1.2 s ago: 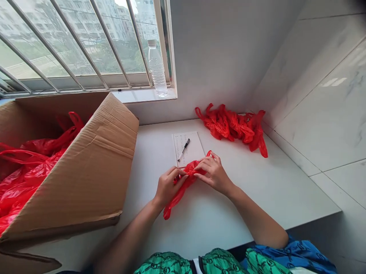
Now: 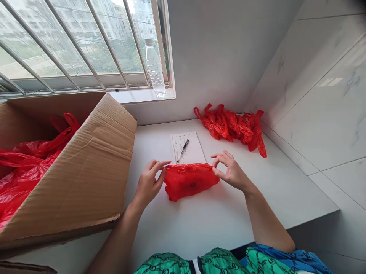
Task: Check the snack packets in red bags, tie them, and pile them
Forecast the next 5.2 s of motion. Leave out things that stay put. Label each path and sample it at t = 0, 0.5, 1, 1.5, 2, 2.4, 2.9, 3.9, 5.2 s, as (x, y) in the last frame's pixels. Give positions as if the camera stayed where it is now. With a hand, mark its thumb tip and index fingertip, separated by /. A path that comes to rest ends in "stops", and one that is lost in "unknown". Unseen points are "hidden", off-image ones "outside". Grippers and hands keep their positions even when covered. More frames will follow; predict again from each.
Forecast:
left hand: (166, 170)/(171, 163) (155, 166)/(158, 164) (168, 197)/(172, 208) (191, 184)/(188, 188) (182, 192)/(182, 173) (183, 189)/(188, 173) (187, 185)/(188, 183) (178, 177)/(185, 171) (174, 190)/(177, 188)
right hand: (213, 169)/(215, 169) (226, 154)/(227, 153) (199, 184)/(200, 185) (192, 178)/(192, 179) (208, 189)/(205, 172) (201, 171)/(201, 168) (204, 176)/(198, 166) (203, 168)/(198, 164) (206, 179)/(206, 177)

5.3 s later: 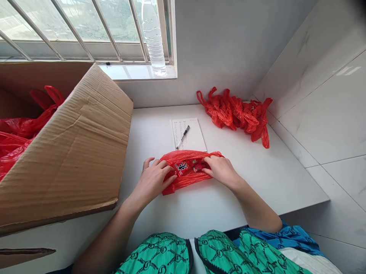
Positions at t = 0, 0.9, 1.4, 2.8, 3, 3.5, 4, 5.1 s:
left hand: (175, 175)/(174, 174) (179, 167)/(178, 169) (181, 170)/(181, 172) (178, 170)/(177, 172) (179, 172)/(181, 167) (180, 174)/(180, 173) (180, 169)/(180, 167) (183, 174)/(186, 166)
right hand: (204, 168)/(205, 165) (188, 171)/(188, 180) (186, 178)/(183, 177) (195, 163)/(194, 169) (203, 158)/(202, 158) (205, 159)/(202, 154) (195, 162)/(191, 159) (204, 154)/(200, 150)

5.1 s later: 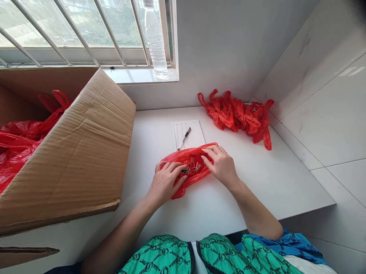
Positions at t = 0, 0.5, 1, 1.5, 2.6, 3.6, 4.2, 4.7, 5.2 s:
red plastic bag of snack packets: (190, 167) (190, 168) (191, 168) (192, 166) (190, 168) (191, 169) (191, 169) (187, 177) (185, 175)
left hand: (185, 175)/(188, 168) (187, 178)/(189, 174) (186, 177)/(189, 172) (181, 170)/(180, 176) unknown
right hand: (205, 156)/(201, 152) (198, 162)/(190, 158) (200, 161)/(198, 159) (192, 174)/(187, 165) (240, 138)/(239, 142) (202, 130)/(191, 129) (203, 145)/(197, 143) (199, 158)/(198, 161) (209, 168)/(210, 171)

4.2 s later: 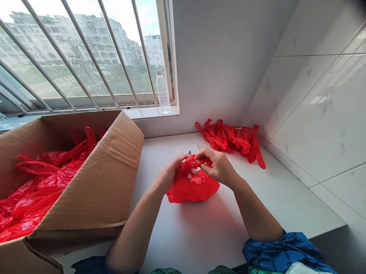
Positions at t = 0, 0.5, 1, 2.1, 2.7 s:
red plastic bag of snack packets: (193, 185) (189, 194) (188, 193) (197, 190) (196, 189)
left hand: (187, 157)/(191, 162) (186, 164)/(192, 169) (180, 169)/(180, 168) (192, 194)/(191, 177) (187, 188)/(191, 185)
right hand: (201, 164)/(197, 162) (199, 176)/(198, 178) (208, 184)/(209, 187) (194, 200)/(193, 171) (196, 194)/(194, 178)

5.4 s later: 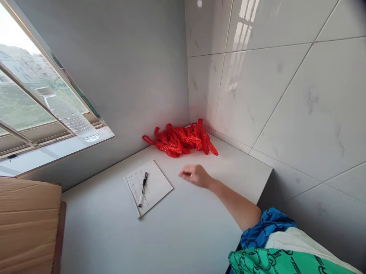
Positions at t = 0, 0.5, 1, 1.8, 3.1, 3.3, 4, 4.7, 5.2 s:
red plastic bag of snack packets: (204, 139) (204, 140) (204, 150) (152, 229) (151, 224) (148, 227) (168, 225) (170, 235) (158, 237)
right hand: (180, 176)/(181, 178) (206, 134)/(208, 137) (204, 143)/(203, 143) (165, 212)/(162, 210) (174, 193)/(176, 192) (170, 201)/(171, 191) (186, 184)/(181, 183) (202, 215)/(197, 202) (183, 230)/(169, 215)

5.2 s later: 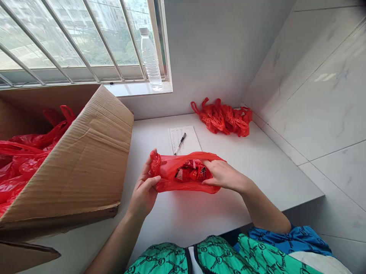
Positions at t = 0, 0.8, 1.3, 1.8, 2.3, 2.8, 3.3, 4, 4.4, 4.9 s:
red plastic bag of snack packets: (188, 173) (184, 173) (186, 171) (188, 172) (191, 174) (190, 173) (191, 171) (184, 178) (181, 166) (181, 142)
left hand: (159, 175)/(154, 151) (171, 176)/(150, 153) (172, 178)/(148, 154) (176, 180)/(153, 155) (177, 181)/(157, 156) (173, 181)/(153, 157) (170, 176)/(151, 152) (152, 169)/(142, 151) (139, 141)/(132, 127) (154, 130)/(143, 113)
right hand: (205, 180)/(197, 165) (183, 181)/(178, 167) (205, 164)/(202, 165) (210, 170)/(203, 167) (210, 173)/(205, 171) (217, 164)/(214, 162) (227, 165)/(224, 167) (221, 177)/(225, 181) (243, 126)/(241, 131) (223, 122)/(220, 103)

